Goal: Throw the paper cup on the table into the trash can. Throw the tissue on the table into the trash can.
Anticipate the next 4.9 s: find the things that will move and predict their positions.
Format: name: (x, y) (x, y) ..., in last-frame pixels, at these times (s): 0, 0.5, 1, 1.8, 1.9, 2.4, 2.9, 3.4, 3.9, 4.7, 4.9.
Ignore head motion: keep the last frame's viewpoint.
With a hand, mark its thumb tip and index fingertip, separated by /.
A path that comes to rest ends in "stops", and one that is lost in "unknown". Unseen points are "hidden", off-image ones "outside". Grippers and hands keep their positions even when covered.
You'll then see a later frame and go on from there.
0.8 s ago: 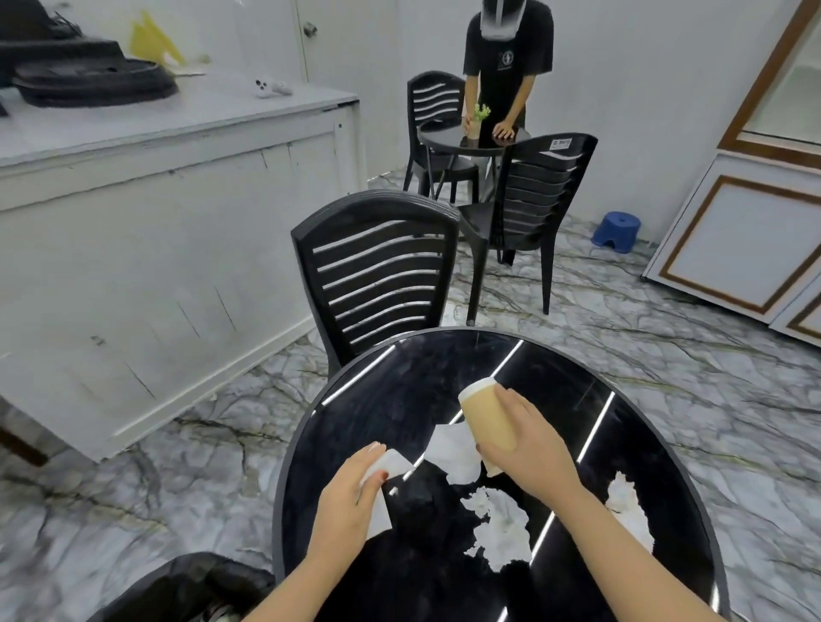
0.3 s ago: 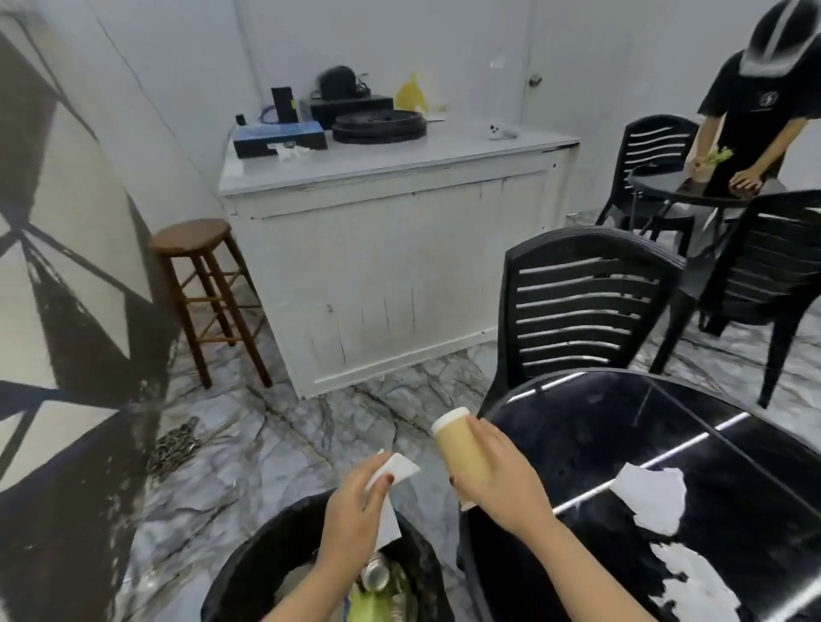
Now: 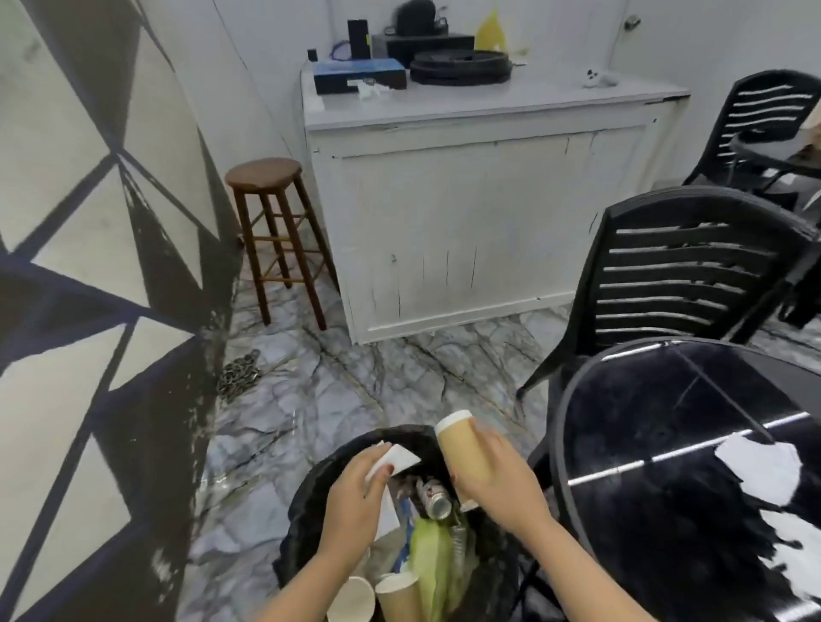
tan paper cup: (463, 454) (419, 577) (424, 589) hidden hidden hidden hidden hidden hidden (430, 594) (430, 594)
flat white tissue: (389, 486) (364, 577) (366, 599) hidden hidden hidden hidden hidden hidden (363, 594) (363, 594)
wrinkled white tissue: (761, 467) (761, 467) (761, 467) (761, 467) (761, 467) (761, 467) (772, 472) (752, 469) (674, 436) (377, 495) (371, 538)
crumpled white tissue: (795, 553) (795, 553) (795, 553) (795, 553) (795, 553) (795, 553) (799, 542) (795, 545) (755, 495) (441, 538) (424, 578)
left hand: (387, 463)/(393, 442) (355, 553)/(361, 535) (361, 565)/(361, 544) (574, 454)/(582, 433) (627, 457)/(636, 436) (785, 517)/(801, 496) (788, 487)/(806, 460) (772, 490)/(794, 490) (679, 458)/(707, 435) (370, 518)/(382, 500) (369, 564)/(379, 542)
right hand: (453, 467)/(472, 412) (407, 597)/(425, 538) (405, 581)/(436, 524) (678, 513)/(735, 467) (737, 529)/(801, 488) outside (773, 528)/outside (781, 537)/(802, 513) (726, 493)/(743, 471) (432, 547)/(442, 524) (415, 583)/(422, 561)

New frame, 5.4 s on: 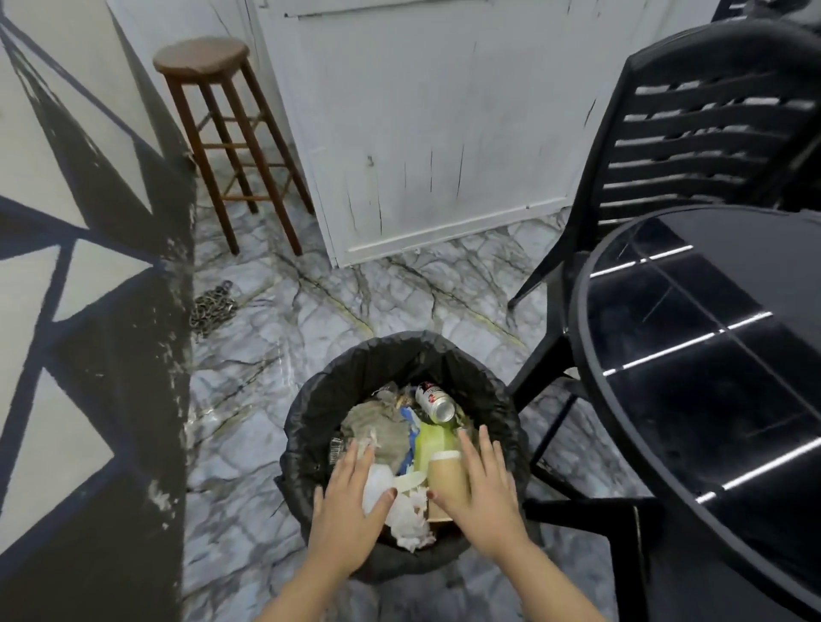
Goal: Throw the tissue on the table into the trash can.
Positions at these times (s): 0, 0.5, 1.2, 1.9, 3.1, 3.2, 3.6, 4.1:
ragged white tissue: outside outside outside outside outside outside (631, 318) (453, 459)
left hand: (392, 482)/(371, 438) (554, 349)/(553, 299) outside outside (811, 355)/(788, 314) (767, 342)/(744, 302) (508, 317)/(485, 287) (362, 447)/(341, 420)
right hand: (425, 485)/(464, 423) (617, 381)/(669, 321) outside outside outside outside (612, 322)/(610, 299) (440, 467)/(439, 447)

